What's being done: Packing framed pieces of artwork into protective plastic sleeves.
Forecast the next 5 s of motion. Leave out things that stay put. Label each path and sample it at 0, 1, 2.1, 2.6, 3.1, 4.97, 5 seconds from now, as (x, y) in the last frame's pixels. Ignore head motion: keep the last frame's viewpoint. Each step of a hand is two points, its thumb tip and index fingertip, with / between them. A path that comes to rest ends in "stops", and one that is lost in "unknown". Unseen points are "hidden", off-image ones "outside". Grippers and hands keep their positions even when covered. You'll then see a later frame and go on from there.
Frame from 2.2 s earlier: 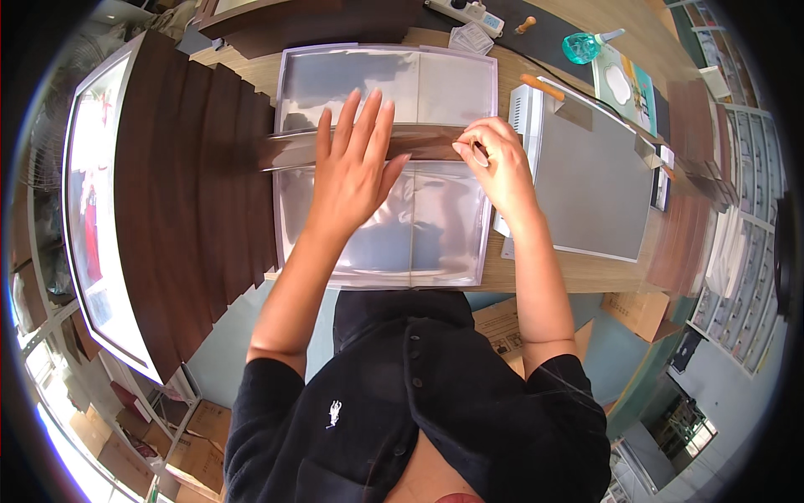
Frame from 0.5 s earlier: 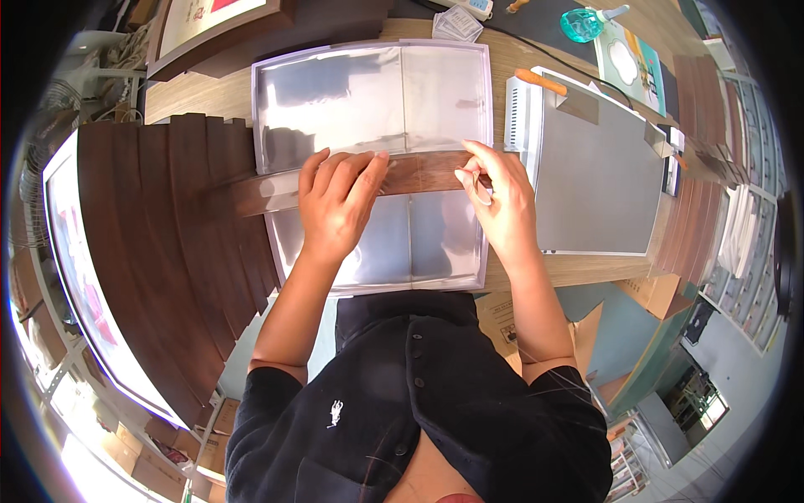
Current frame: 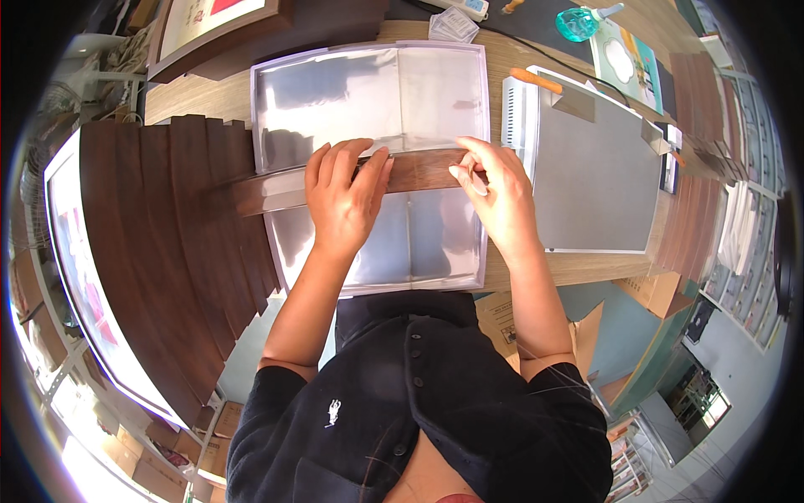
wooden picture frame in clear plastic sleeve: (381, 175) (387, 174) (369, 179) (363, 179) (369, 179) (381, 170) (381, 170)
left hand: (384, 163)/(382, 150) (379, 163)/(378, 152) (395, 167)/(391, 157) (392, 168)/(388, 158) (374, 175)/(370, 156) (360, 198)/(359, 185) (360, 198)/(359, 185)
right hand: (458, 171)/(461, 146) (513, 193)/(520, 190) (526, 164)/(527, 172) (529, 164)/(545, 153) (439, 181)/(438, 159) (524, 189)/(537, 175) (524, 188)/(535, 176)

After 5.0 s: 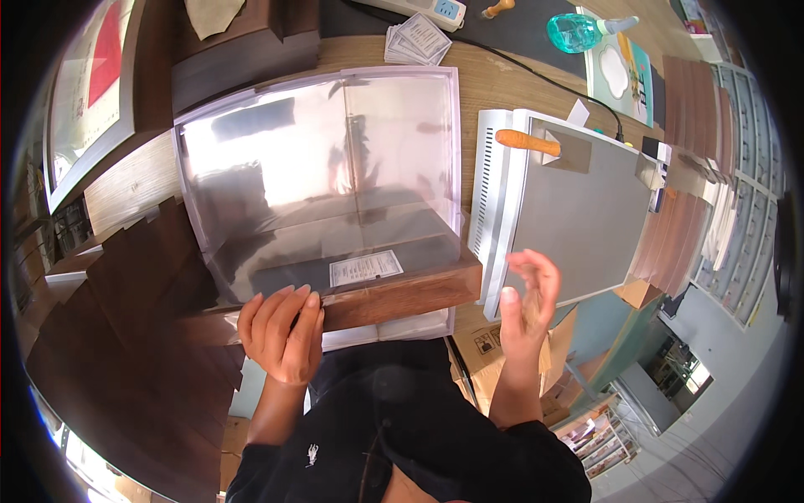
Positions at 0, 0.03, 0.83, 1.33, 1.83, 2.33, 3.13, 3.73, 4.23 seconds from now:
wooden picture frame in clear plastic sleeve: (337, 270) (337, 270) (332, 266) (322, 263) (313, 280) (323, 257) (328, 239) (321, 268) (320, 275)
left hand: (317, 306)/(314, 298) (317, 307)/(314, 298) (317, 296)/(312, 289) (337, 278)/(331, 274) (315, 268)/(313, 268) (316, 257)/(313, 260) (336, 253)/(331, 255) (321, 257)/(317, 258) (304, 277)/(297, 266)
right hand: (504, 290)/(521, 267) (504, 285)/(519, 263) (493, 262)/(484, 273) (518, 221)/(512, 234) (543, 219)/(532, 206) (502, 218)/(508, 204) (504, 208)/(505, 197) (393, 253)/(388, 233) (387, 257)/(383, 238)

